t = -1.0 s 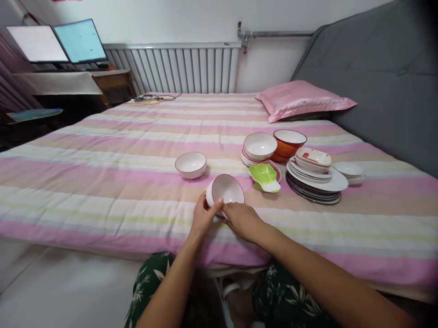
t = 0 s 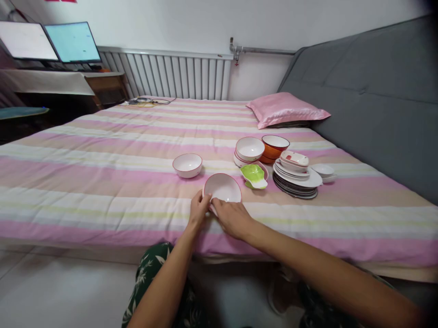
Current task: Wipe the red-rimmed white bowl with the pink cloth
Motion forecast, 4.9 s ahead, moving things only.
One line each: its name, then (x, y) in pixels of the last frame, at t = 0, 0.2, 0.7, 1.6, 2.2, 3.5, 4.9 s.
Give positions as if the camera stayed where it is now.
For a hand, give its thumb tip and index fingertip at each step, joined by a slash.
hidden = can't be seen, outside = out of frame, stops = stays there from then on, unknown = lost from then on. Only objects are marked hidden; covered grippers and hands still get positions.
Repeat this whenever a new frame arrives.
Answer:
red-rimmed white bowl: (228, 193) (232, 195) (248, 191) (246, 191) (248, 194) (248, 191) (247, 195)
pink cloth: hidden hidden hidden (244, 200) (259, 185) (248, 204) (251, 176)
right hand: (220, 212)/(214, 204) (226, 219)/(217, 208) (243, 218)/(236, 204) (250, 213)/(238, 204) (261, 192)/(256, 180) (248, 207)/(239, 201) (260, 177)/(254, 171)

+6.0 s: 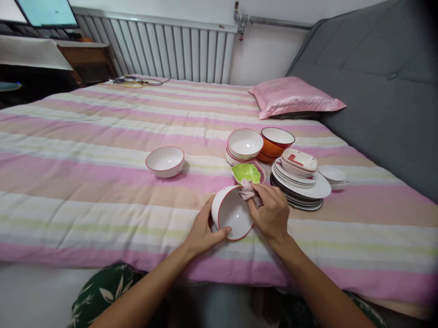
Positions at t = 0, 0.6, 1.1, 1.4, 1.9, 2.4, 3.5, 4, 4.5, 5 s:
red-rimmed white bowl: (233, 212) (233, 215) (233, 216) (230, 219) (227, 221) (225, 220) (229, 221) (227, 222) (226, 220) (225, 219)
pink cloth: (248, 191) (253, 197) (255, 202) (254, 206) (242, 218) (249, 211) (243, 217) (242, 216) (248, 208) (247, 208)
left hand: (231, 228)/(223, 194) (229, 232)/(223, 195) (229, 236)/(222, 198) (230, 239)/(221, 197) (228, 231)/(226, 198) (224, 225)/(220, 196) (229, 239)/(221, 196) (229, 233)/(224, 201) (225, 226)/(221, 200) (221, 221)/(218, 200)
right hand: (251, 194)/(250, 185) (254, 199)/(256, 195) (252, 207)/(257, 200) (253, 209)/(255, 202) (251, 222)/(244, 213) (247, 213)/(251, 205) (253, 219)/(245, 211) (251, 217)/(244, 207) (252, 214)/(250, 200) (249, 215)/(251, 202)

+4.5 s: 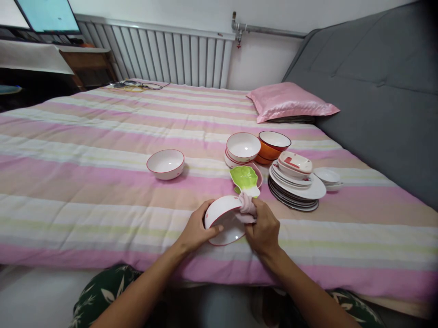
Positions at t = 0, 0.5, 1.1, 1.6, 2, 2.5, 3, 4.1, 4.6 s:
right hand: (250, 215)/(248, 201) (248, 216)/(250, 202) (248, 216)/(249, 207) stops

